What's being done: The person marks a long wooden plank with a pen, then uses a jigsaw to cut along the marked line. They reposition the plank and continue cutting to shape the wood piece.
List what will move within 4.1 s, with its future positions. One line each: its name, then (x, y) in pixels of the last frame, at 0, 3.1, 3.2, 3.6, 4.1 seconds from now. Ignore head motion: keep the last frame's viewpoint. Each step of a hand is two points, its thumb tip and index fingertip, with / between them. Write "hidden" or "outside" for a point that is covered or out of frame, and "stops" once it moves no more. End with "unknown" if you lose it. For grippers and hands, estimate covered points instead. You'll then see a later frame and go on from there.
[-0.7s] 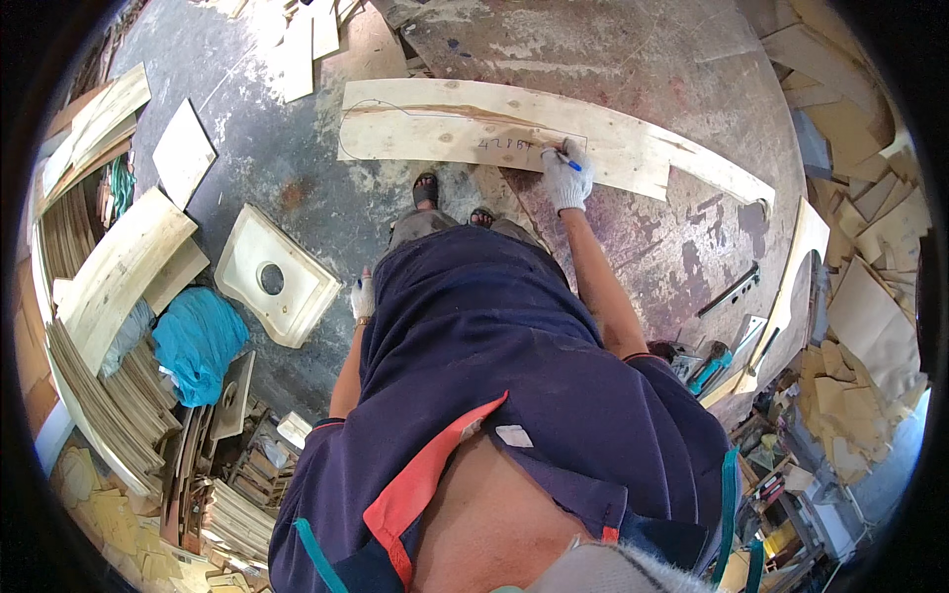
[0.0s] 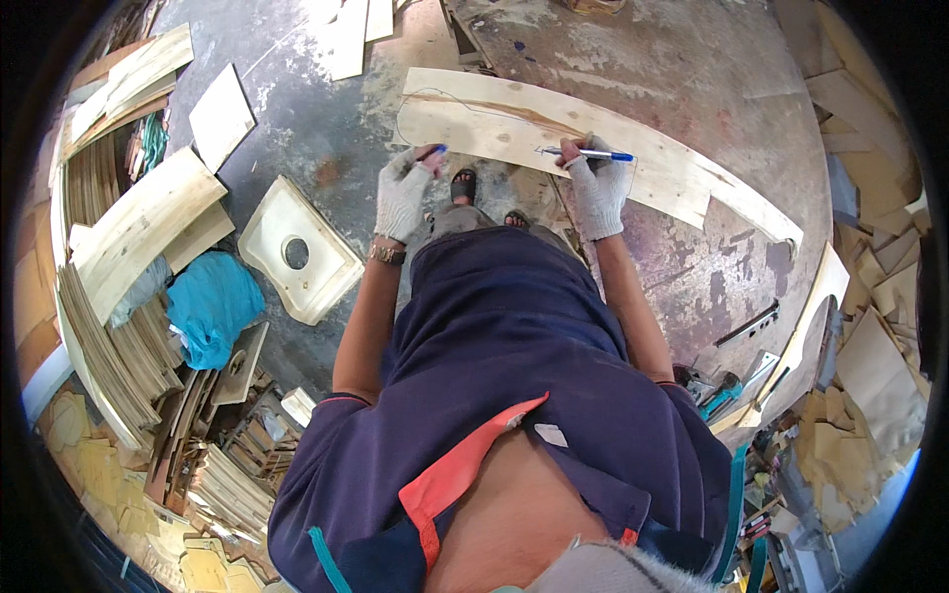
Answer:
pale plywood plank with pen markings: (556, 133) (660, 164) (664, 167) (631, 172) (641, 179)
notched plywood piece with reddish-brown back: hidden (674, 202) (674, 202) (620, 189) (612, 193)
left hand: (434, 156)/(439, 154) (504, 108)/(500, 109) (500, 109)/(496, 114) (435, 115)/(422, 104) (446, 115)/(432, 100)

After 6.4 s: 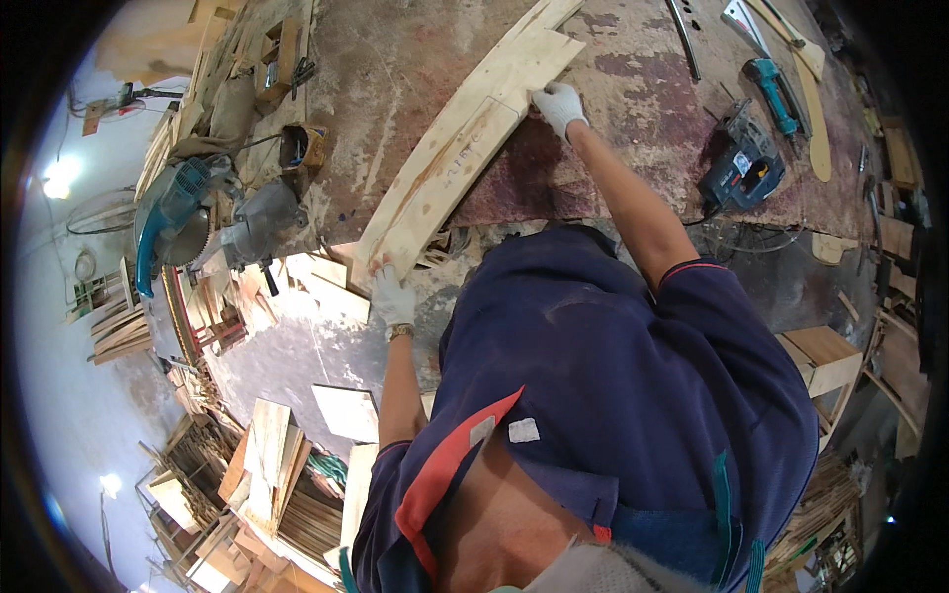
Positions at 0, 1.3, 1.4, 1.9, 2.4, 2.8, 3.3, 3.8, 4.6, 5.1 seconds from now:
pale plywood plank with pen markings: (466, 133) (504, 57) (454, 55) (474, 64) (397, 180) (397, 180) (397, 180) (464, 131) (372, 131) (422, 190)
notched plywood piece with reddish-brown back: hidden (476, 168) (428, 173) (463, 159) (494, 165) (482, 152) (481, 156) outside (499, 185) (529, 173)
left hand: (405, 279)/(386, 252) (385, 275)/(394, 263) (370, 273)/(379, 261) (447, 253)/(404, 219) (483, 267)/(441, 241) (479, 288)/(431, 267) (473, 299)/(420, 276) (403, 264)/(413, 256) (318, 276)/(310, 268) (359, 317)/(377, 294)
right hand: (533, 91)/(536, 94) (518, 113)/(521, 118) (507, 113)/(509, 118) (543, 113)/(538, 116) (571, 98)/(547, 110) (524, 70)/(494, 84) (551, 9)/(523, 40) outside (457, 265)/(435, 235) (498, 66)/(495, 82)

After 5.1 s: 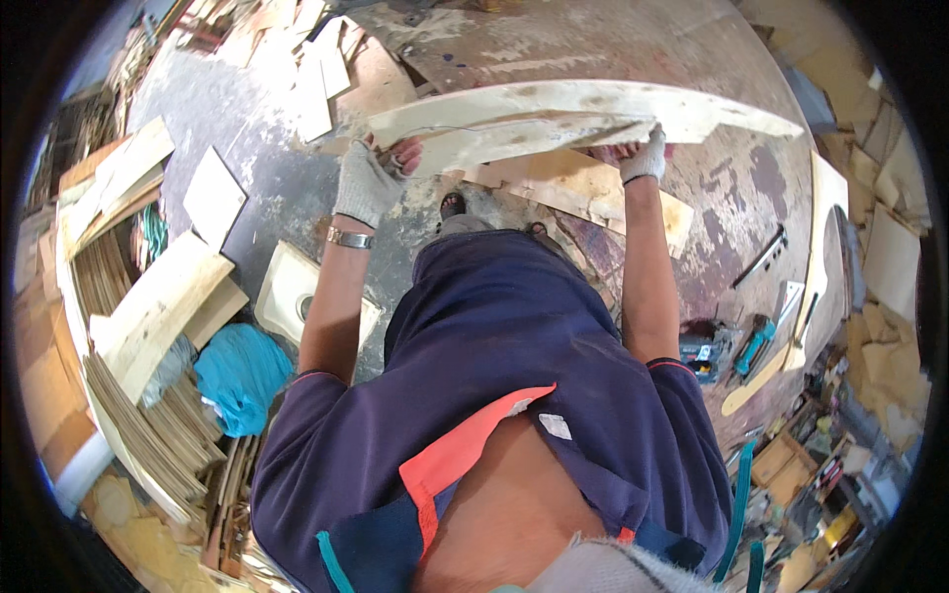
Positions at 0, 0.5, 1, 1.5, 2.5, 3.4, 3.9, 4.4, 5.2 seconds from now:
pale plywood plank with pen markings: (541, 119) (587, 132) (593, 144) (582, 154) (629, 173) (646, 196) (628, 185) (598, 185) (555, 198)
notched plywood piece with reddish-brown back: (571, 185) (571, 185) (571, 185) (571, 185) (571, 185) (481, 154) (393, 150) (525, 159) (525, 159)
left hand: (359, 134)/(395, 134) (353, 152)/(394, 150) (332, 152)/(370, 150) (317, 184)/(349, 183) (438, 154)/(435, 143) (459, 180)/(460, 151) (418, 151)/(413, 142) (366, 164)/(375, 175) (353, 207)/(348, 217)
right hand: (661, 125)/(641, 125) (662, 135)/(643, 117) (666, 159)/(641, 139) (637, 160)/(617, 150) (711, 211)/(707, 198) (724, 251)/(718, 238) (681, 215)/(678, 205) (610, 211)/(603, 201) (665, 295)/(660, 288)

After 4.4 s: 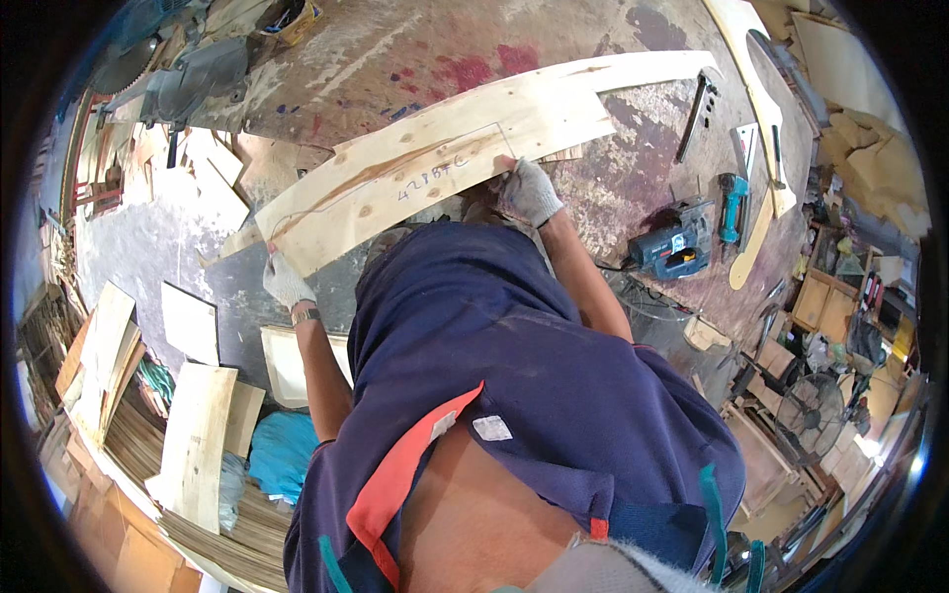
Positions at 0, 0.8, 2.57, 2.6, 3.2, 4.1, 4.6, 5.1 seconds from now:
pale plywood plank with pen markings: (452, 148) (432, 180) (434, 231) (432, 233) (439, 244) stops
blue and black jigsaw: (672, 248) (672, 248) (573, 303) (564, 309) (489, 302) stops
left hand: (266, 247)/(281, 249) (282, 284)/(286, 292) (366, 255)/(352, 266) (363, 255)/(352, 263) (377, 273)/(364, 277) stops
right hand: (500, 156)/(490, 150) (605, 202)/(597, 198) (576, 335)/(584, 321) (565, 338)/(572, 324) (483, 340)/(488, 333) (481, 330)/(485, 331) stops

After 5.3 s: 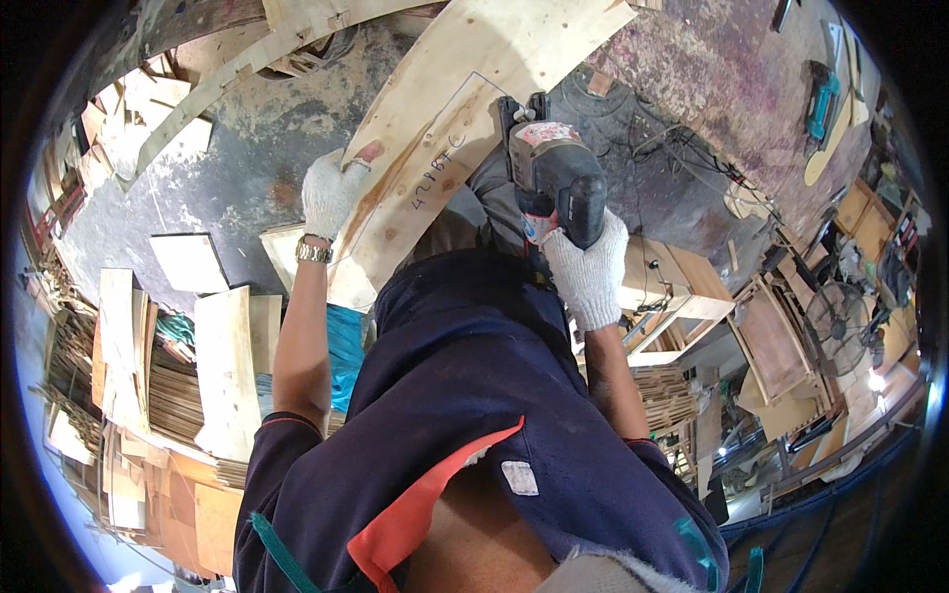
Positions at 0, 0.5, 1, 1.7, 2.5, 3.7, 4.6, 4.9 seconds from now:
blue and black jigsaw: (555, 173) (557, 167) (559, 158) (561, 148) (548, 138) (536, 125) (523, 118) (524, 116)
right hand: (545, 225)/(557, 212) (553, 226)/(562, 204) (570, 223)/(585, 188) (587, 218)/(596, 172) (591, 206)/(595, 167) (574, 201)/(582, 156) (571, 192)/(572, 144) (557, 201)/(571, 148)

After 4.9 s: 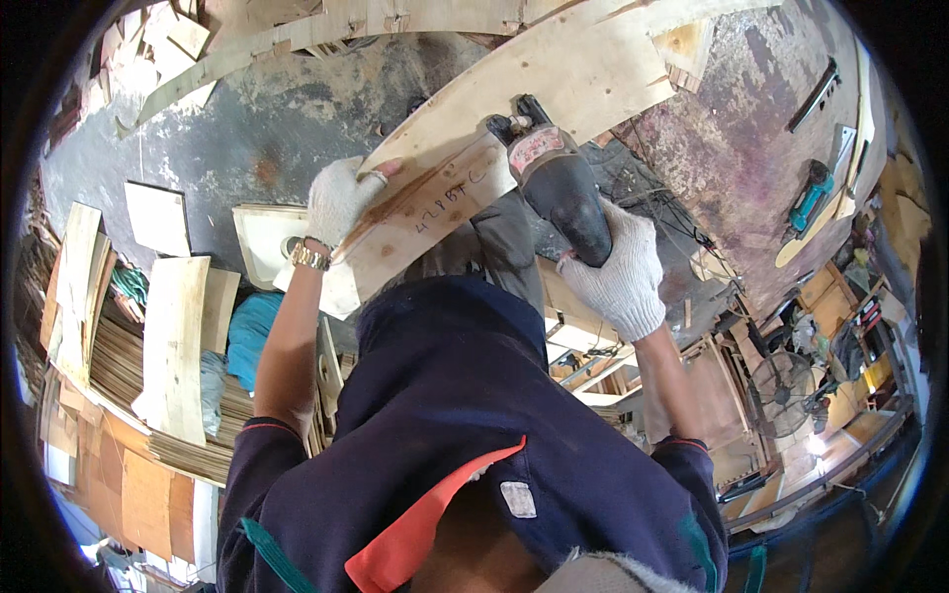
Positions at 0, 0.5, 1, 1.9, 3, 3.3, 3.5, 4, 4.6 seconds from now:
pale plywood plank with pen markings: (474, 136) (476, 142) (472, 145) (489, 110) outside outside outside outside hidden
notched plywood piece with reddish-brown back: (415, 15) (415, 15) (415, 15) (415, 15) (415, 15) outside outside (550, 1) outside
blue and black jigsaw: (556, 178) (552, 176) (547, 165) (665, 318) (736, 200) (771, 215) stops
left hand: (398, 166)/(362, 182) (396, 169)/(367, 182) (390, 168)/(369, 178) (400, 134)/(366, 143) outside outside/(235, 2) (197, 30)/(192, 64) (195, 20)/(200, 43) unknown
right hand: (560, 259)/(581, 210) (552, 258)/(580, 203) (546, 250)/(569, 201) (663, 326)/(665, 301) (740, 181)/(750, 190) (629, 57)/outside (624, 60)/outside (625, 81)/(643, 29) (673, 23)/(698, 33)

